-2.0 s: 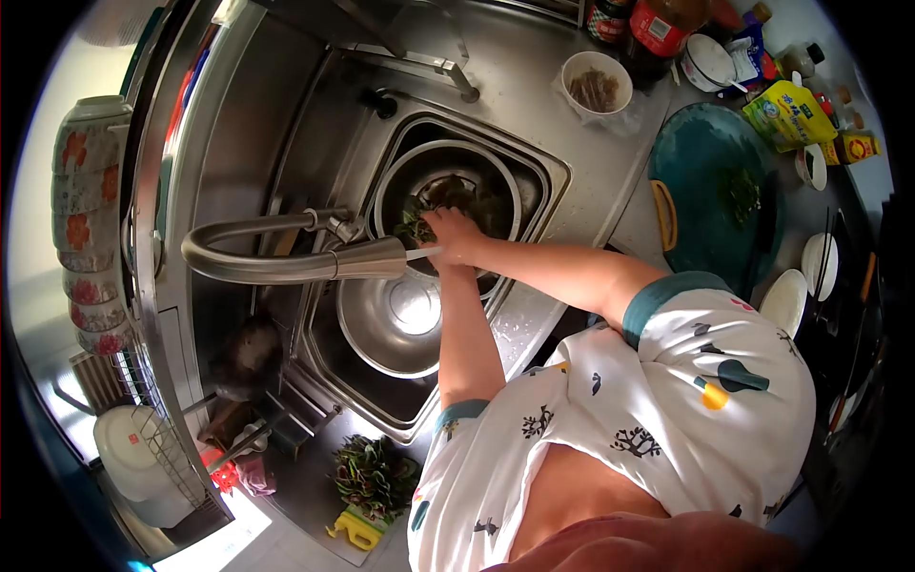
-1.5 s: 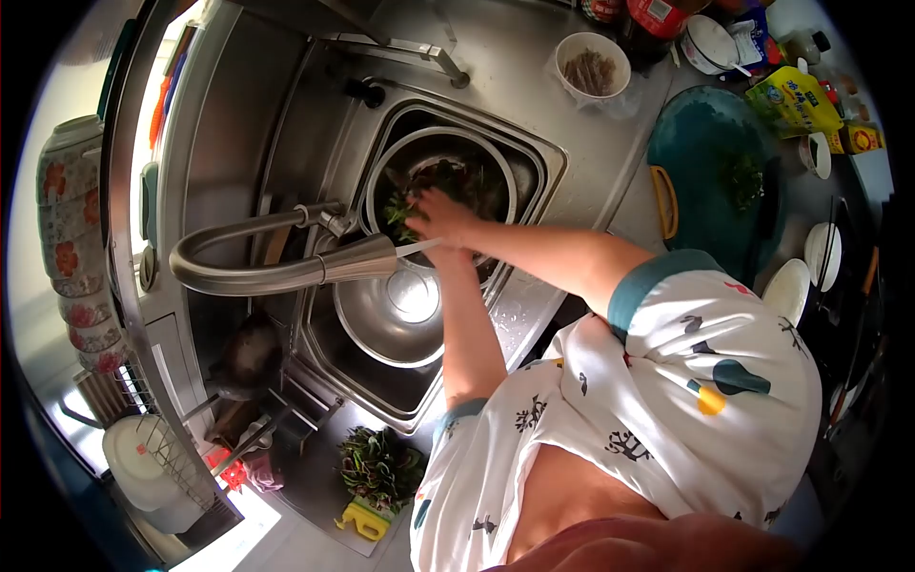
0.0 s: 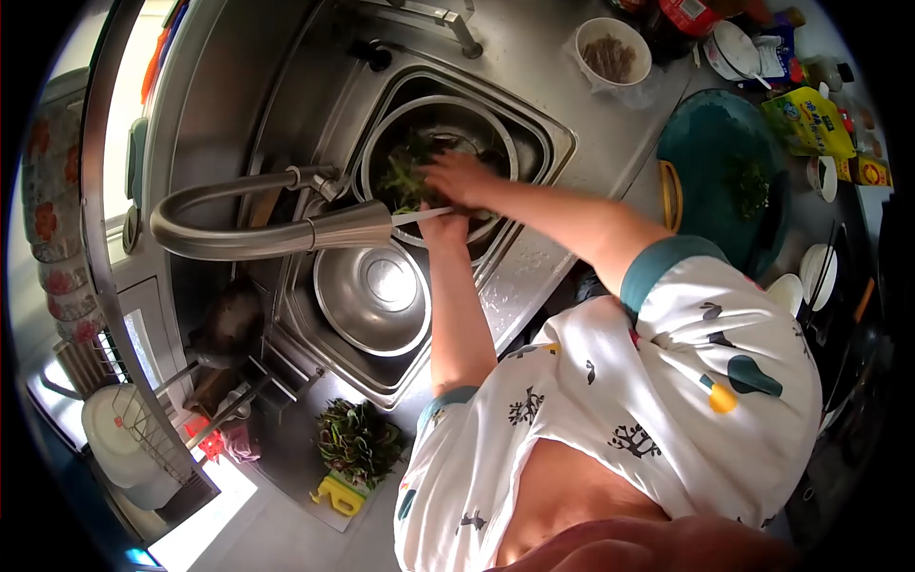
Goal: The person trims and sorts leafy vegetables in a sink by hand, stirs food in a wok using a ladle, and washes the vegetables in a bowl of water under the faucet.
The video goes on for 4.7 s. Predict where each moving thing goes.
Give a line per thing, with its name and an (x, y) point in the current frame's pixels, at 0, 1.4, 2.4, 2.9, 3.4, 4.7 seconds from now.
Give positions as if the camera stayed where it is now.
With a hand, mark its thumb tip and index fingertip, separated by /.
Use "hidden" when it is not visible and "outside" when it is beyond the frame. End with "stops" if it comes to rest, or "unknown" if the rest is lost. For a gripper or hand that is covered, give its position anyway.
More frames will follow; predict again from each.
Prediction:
bunch of green and purple leafy vegetables: (415, 172) (434, 175) (430, 168) (431, 155) (474, 186) (474, 186)
left hand: (420, 192)/(426, 173) (418, 192)/(411, 189) (410, 180)/(417, 172) (419, 200)/(415, 192) (444, 201)/(444, 199) (511, 281)/(497, 275)
right hand: (435, 186)/(424, 172) (452, 166)/(449, 149) (446, 181)/(457, 147) (452, 186)/(449, 179) (431, 207)/(428, 201) (821, 446)/(825, 446)

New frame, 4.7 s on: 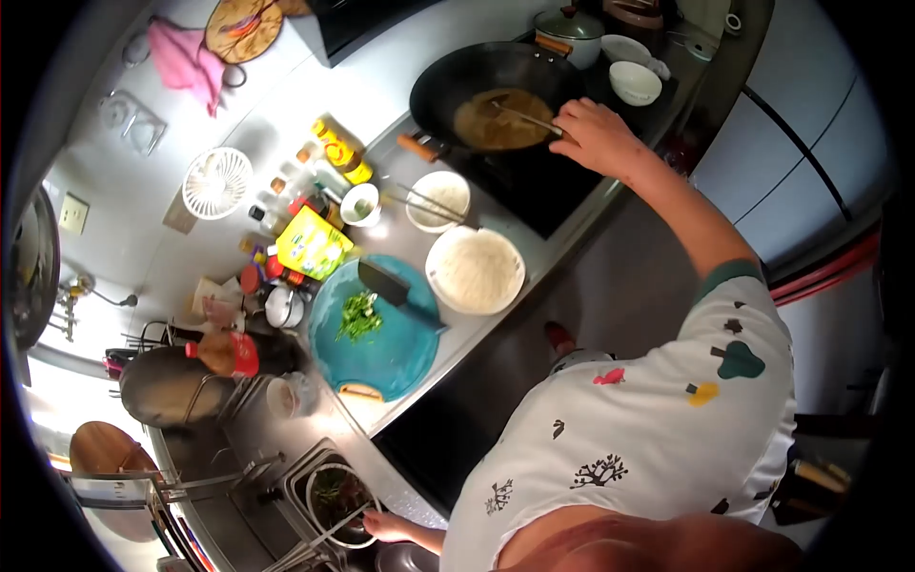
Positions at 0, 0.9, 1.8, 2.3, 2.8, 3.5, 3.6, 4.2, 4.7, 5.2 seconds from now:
metal ladle with wooden handle: (543, 123) (603, 114) (582, 88) (558, 113) (577, 128) (572, 80) (566, 94) (585, 108) (572, 113) (563, 89)
left hand: (363, 512)/(367, 514) (353, 401)/(359, 408) (355, 426)/(364, 428) (358, 423)/(367, 425) (355, 412)/(365, 416) (357, 434)/(367, 436) (357, 435)/(367, 437) (358, 421)/(369, 424) (363, 409)/(372, 413) (370, 432)/(379, 435)
right hand: (558, 150)/(562, 135) (672, 107)/(650, 96) (618, 86)/(610, 86) (612, 106)/(597, 103) (646, 122)/(627, 112) (606, 85)/(600, 83) (606, 94)/(598, 93) (661, 105)/(638, 91) (631, 116)/(616, 104) (608, 94)/(598, 89)

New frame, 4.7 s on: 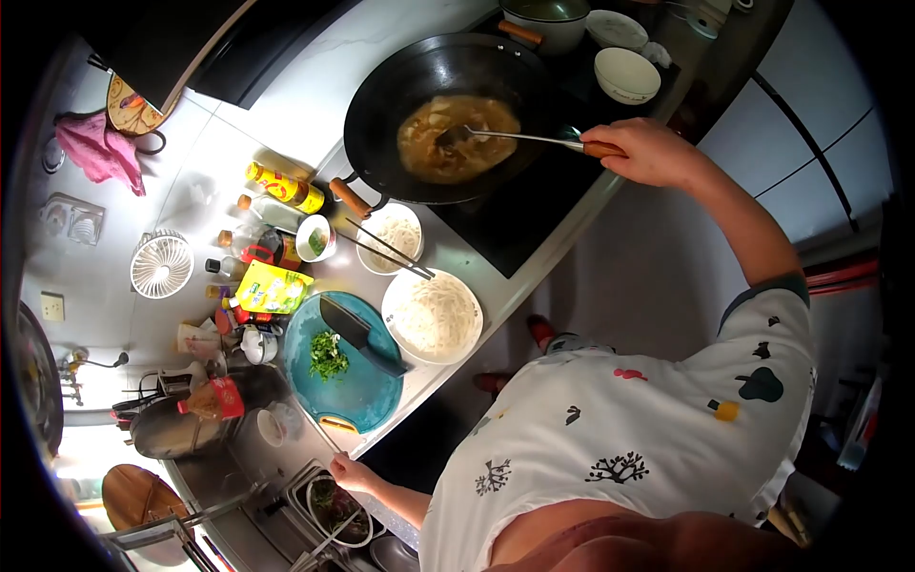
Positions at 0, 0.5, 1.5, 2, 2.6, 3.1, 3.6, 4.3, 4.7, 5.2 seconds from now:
metal ladle with wooden handle: (536, 139) (528, 98) (511, 123) (511, 123) hidden hidden hidden hidden hidden hidden
left hand: (334, 455)/(344, 455) (344, 473)/(353, 473) (366, 536)/(371, 536) (342, 511)/(342, 517) (345, 522)/(338, 512) (341, 525)/(341, 513) (338, 524)/(333, 514) (347, 513)/(344, 517) (337, 516)/(339, 513) (340, 527)/(335, 533)
right hand: (611, 160)/(592, 139) (583, 117)/(572, 106) (385, 384)/(373, 380) (332, 507)/(325, 501) (340, 525)/(337, 518) (332, 509)/(322, 507) (336, 525)/(331, 520) (344, 500)/(339, 499) (337, 514)/(326, 504) (311, 517)/(306, 510)

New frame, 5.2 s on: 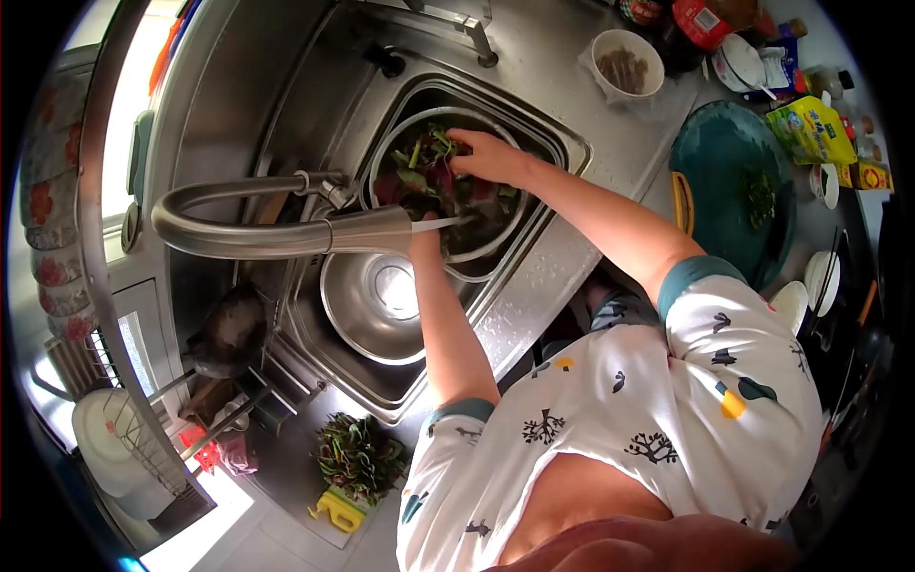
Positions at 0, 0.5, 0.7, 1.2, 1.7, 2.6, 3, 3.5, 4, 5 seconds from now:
bunch of green and purple leafy vegetables: (432, 173) (442, 171) (442, 167) (423, 178) (438, 176) (401, 171) (444, 162) (391, 182) (402, 255) (351, 290)
left hand: (434, 210)/(401, 196) (461, 185)/(435, 167) (454, 190)/(426, 178) (420, 203)/(403, 194) (436, 192)/(399, 171) (417, 190)/(400, 181) (466, 187)/(451, 179) (419, 200)/(388, 179) (363, 245)/(369, 230) (330, 305)/(329, 288)
right hand: (453, 168)/(447, 143) (461, 182)/(449, 164) (465, 173)/(455, 159) (455, 187)/(447, 172) (470, 176)/(453, 155) (450, 172)/(426, 159) (469, 170)/(456, 160) (409, 191)/(396, 175) (444, 229)/(431, 213) (465, 206)/(448, 198)

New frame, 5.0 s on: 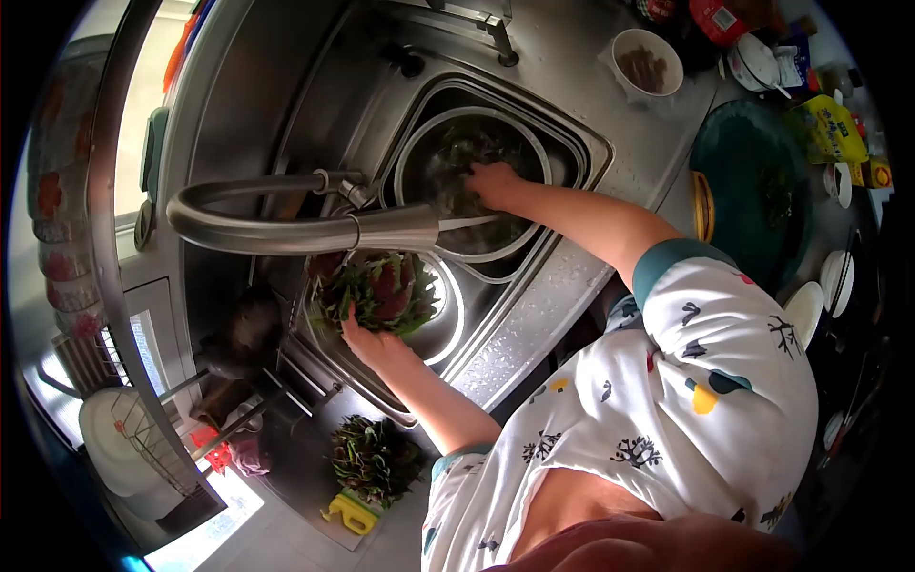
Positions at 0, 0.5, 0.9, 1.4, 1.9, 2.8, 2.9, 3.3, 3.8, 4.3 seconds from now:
bunch of green and purple leafy vegetables: (372, 290) (376, 284) (418, 260) (407, 270) (383, 293) (371, 347) (373, 347) (377, 349) (380, 330) (395, 320)
metal faucet lever: (355, 192) (355, 192) (358, 184) (361, 175) (365, 166) (353, 177) stops
left hand: (349, 305)/(348, 288) (349, 295)/(351, 278) (397, 255)/(377, 243) (419, 254)/(393, 243) (357, 311)/(355, 294) (336, 376)/(342, 358) (339, 376)/(346, 359) (343, 377)/(348, 359) (349, 354)/(352, 334) (368, 325)/(371, 305)
right hand: (486, 206)/(469, 198) (488, 211)/(475, 195) (443, 234)/(428, 209) (415, 268)/(400, 249) (367, 180)/(360, 174) (485, 191)/(468, 184) (466, 183)/(447, 173) (484, 213)/(479, 199) (448, 252)/(442, 241) (393, 354)/(373, 350)

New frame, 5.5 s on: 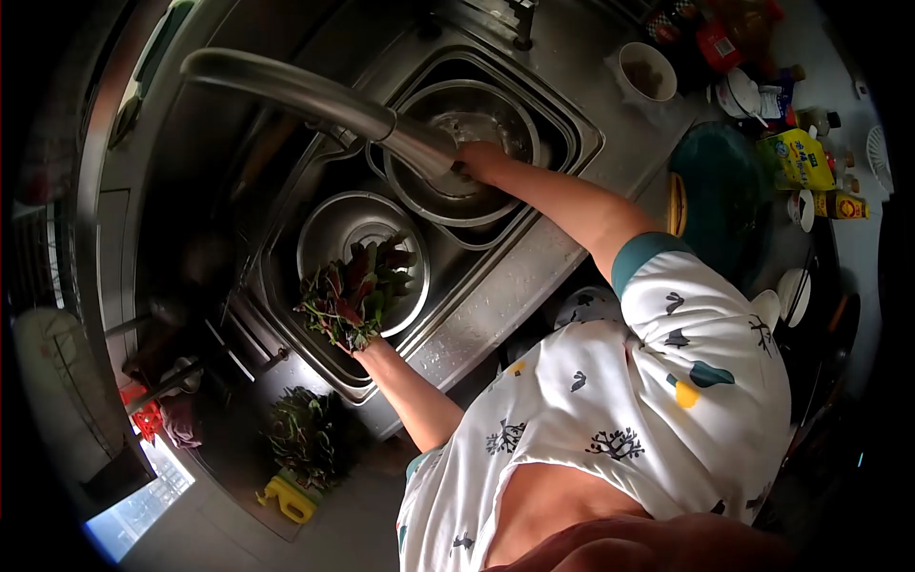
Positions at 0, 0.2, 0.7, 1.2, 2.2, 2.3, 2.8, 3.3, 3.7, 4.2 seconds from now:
bunch of green and purple leafy vegetables: (355, 293) (352, 296) (347, 301) (344, 296) (374, 277) (375, 272) (380, 286) (474, 310) (460, 278) (348, 305)
left hand: (345, 293)/(328, 271) (349, 293)/(327, 275) (347, 298)/(319, 279) (310, 298)/(316, 272) (331, 278)/(338, 245) (334, 276)/(340, 243) (351, 265)/(358, 232) (422, 284)/(433, 251) (410, 246)/(425, 211) (310, 316)/(312, 295)
right hand: (466, 174)/(455, 163) (448, 158)/(442, 152) (476, 137)/(472, 128) (490, 170)/(489, 160) (448, 242)/(444, 232) (435, 273)/(432, 265) (425, 322)/(433, 302) (529, 328)/(529, 319) (526, 286)/(524, 280) (472, 286)/(475, 287)

